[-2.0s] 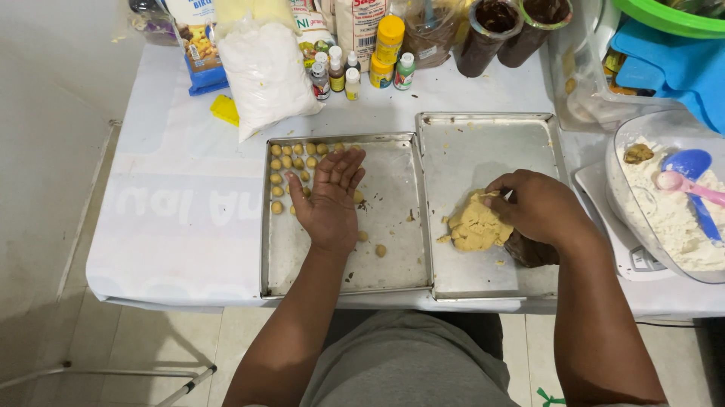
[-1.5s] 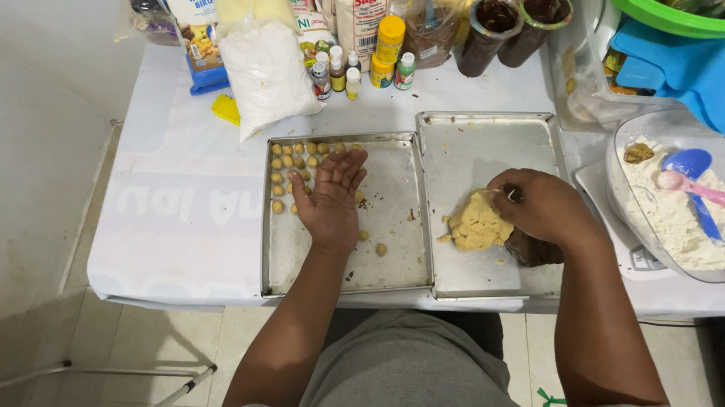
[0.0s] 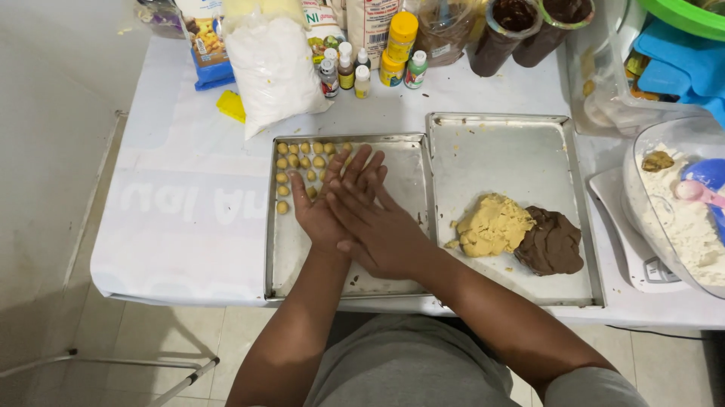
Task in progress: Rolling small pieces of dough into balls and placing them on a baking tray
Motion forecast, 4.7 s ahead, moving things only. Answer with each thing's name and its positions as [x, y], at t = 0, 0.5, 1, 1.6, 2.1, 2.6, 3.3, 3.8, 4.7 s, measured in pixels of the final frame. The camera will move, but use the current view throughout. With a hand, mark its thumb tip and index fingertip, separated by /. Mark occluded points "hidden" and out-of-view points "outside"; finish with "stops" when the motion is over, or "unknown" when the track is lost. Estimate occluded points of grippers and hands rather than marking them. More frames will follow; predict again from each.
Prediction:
left hand: [292, 173]/[346, 151] [300, 174]/[354, 152] [282, 173]/[340, 135] [300, 165]/[355, 140] [281, 175]/[329, 139] [269, 186]/[316, 145] [272, 184]/[323, 142] [271, 183]/[319, 141] [279, 179]/[335, 144]
right hand: [334, 246]/[323, 199] [335, 259]/[319, 214] [338, 256]/[323, 214] [339, 247]/[327, 203] [340, 256]/[325, 218] [359, 227]/[344, 189] [362, 221]/[347, 193] [359, 223]/[346, 196] [369, 195]/[371, 173]

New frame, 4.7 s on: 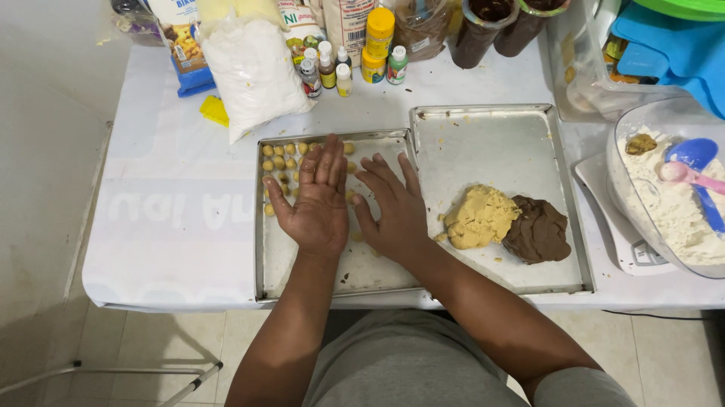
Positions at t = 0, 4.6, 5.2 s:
left hand: [264, 184]/[317, 146] [273, 387]/[267, 380] [324, 305]/[315, 300]
right hand: [355, 194]/[355, 173] [489, 214]/[484, 187] [497, 237]/[491, 209]

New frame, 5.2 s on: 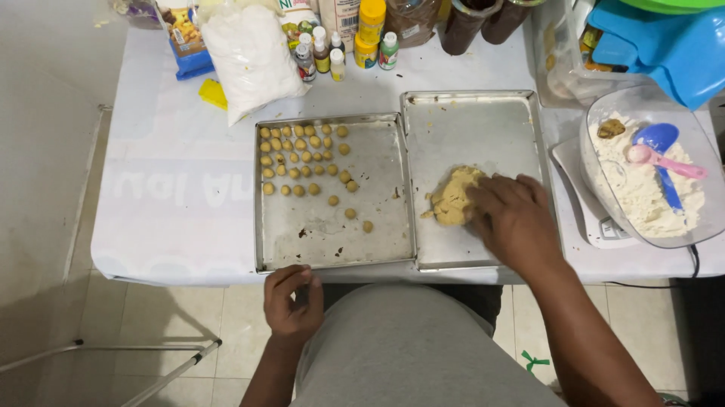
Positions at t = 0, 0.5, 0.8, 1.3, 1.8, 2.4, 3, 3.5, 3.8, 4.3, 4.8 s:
small yellow dough ball: hidden hidden hidden hidden hidden hidden [378, 184] [366, 189] [380, 199] stops
left hand: [314, 280]/[306, 275] [275, 227]/[250, 209] [272, 221]/[248, 203] [269, 214]/[245, 198] [282, 212]/[260, 191] [317, 215]/[304, 194] [370, 191]/[380, 183] [370, 192]/[371, 193] [376, 200]/[369, 192] [383, 201]/[383, 195] [382, 201]/[380, 194]
right hand: [472, 216]/[467, 191] [452, 227]/[444, 204] [462, 212]/[456, 181] [474, 199]/[469, 180] [476, 194]/[473, 184] [471, 199]/[473, 183] [382, 194]/[375, 178] [374, 201]/[368, 188] [376, 210]/[379, 188] [379, 205]/[379, 191] [381, 203]/[381, 189]

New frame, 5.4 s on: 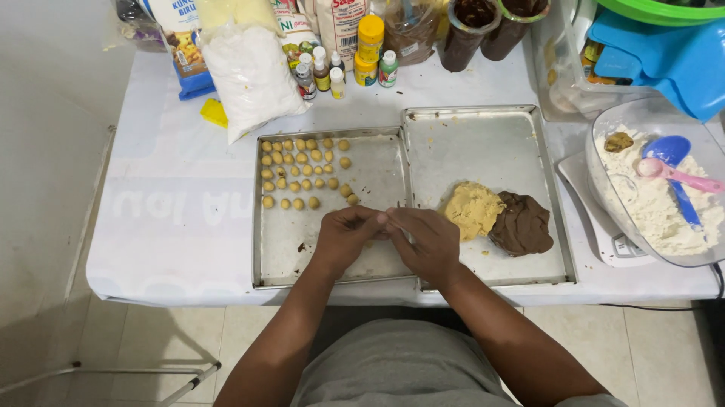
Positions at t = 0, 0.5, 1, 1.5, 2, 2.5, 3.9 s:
small yellow dough ball: [387, 222] [392, 221] [415, 221] hidden hidden hidden hidden
left hand: [390, 217]/[389, 215] [392, 224]/[391, 217] [395, 231]/[399, 228] [309, 191]/[357, 165] [292, 197]/[340, 166] [281, 201]/[329, 168] [294, 190]/[341, 175]
right hand: [385, 225]/[386, 213] [390, 221]/[387, 209] [409, 219]/[404, 205] [342, 260]/[330, 223] [341, 276]/[322, 238] [342, 261]/[331, 221] [347, 264]/[332, 229]

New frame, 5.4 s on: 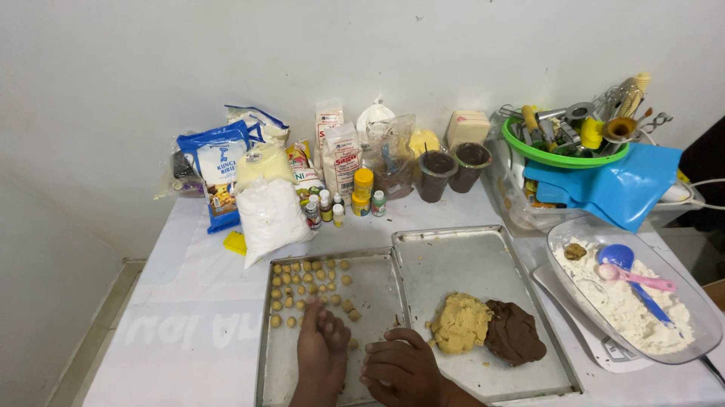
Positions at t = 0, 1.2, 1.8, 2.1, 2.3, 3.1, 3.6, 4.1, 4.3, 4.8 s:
left hand: [319, 299]/[320, 312] [300, 313]/[298, 304] [310, 312]/[309, 303] [380, 297]/[375, 286] [402, 303]/[400, 290] [398, 312]/[400, 296] [396, 305]/[397, 295] [370, 293]/[390, 314] [362, 291]/[377, 334] [363, 309]/[372, 315]
right hand: [363, 374]/[366, 373] [384, 345]/[384, 351] [416, 311]/[412, 308] [456, 305]/[450, 291] [451, 342]/[442, 319] [450, 335]/[454, 340] [448, 324]/[448, 320] [379, 332]/[378, 318] [416, 327]/[411, 311] [441, 340]/[448, 341]

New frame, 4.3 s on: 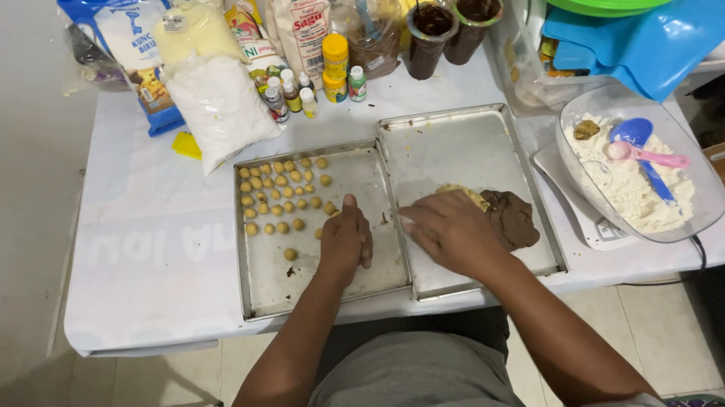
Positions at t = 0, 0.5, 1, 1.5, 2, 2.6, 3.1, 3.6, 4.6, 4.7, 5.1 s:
tiny yellow dough scrap: hidden hidden hidden hidden hidden hidden hidden [410, 229] [442, 182] stops
left hand: [345, 197]/[365, 241] [347, 216]/[358, 221] [350, 200]/[360, 193] [347, 198]/[369, 201] [357, 204]/[378, 209] [361, 209]/[377, 206] [372, 222]/[397, 208] [376, 220]/[394, 234] [378, 219]/[396, 229] [379, 219]/[398, 230] [337, 197]/[363, 192]
right hand: [406, 232]/[401, 215] [433, 241]/[439, 241] [436, 240]/[440, 239] [437, 229]/[444, 221] [459, 227]/[463, 225] [451, 223]/[446, 212] [385, 239]/[383, 230] [409, 226]/[401, 219] [417, 226]/[415, 203] [394, 237]/[389, 214] [354, 215]/[343, 208]

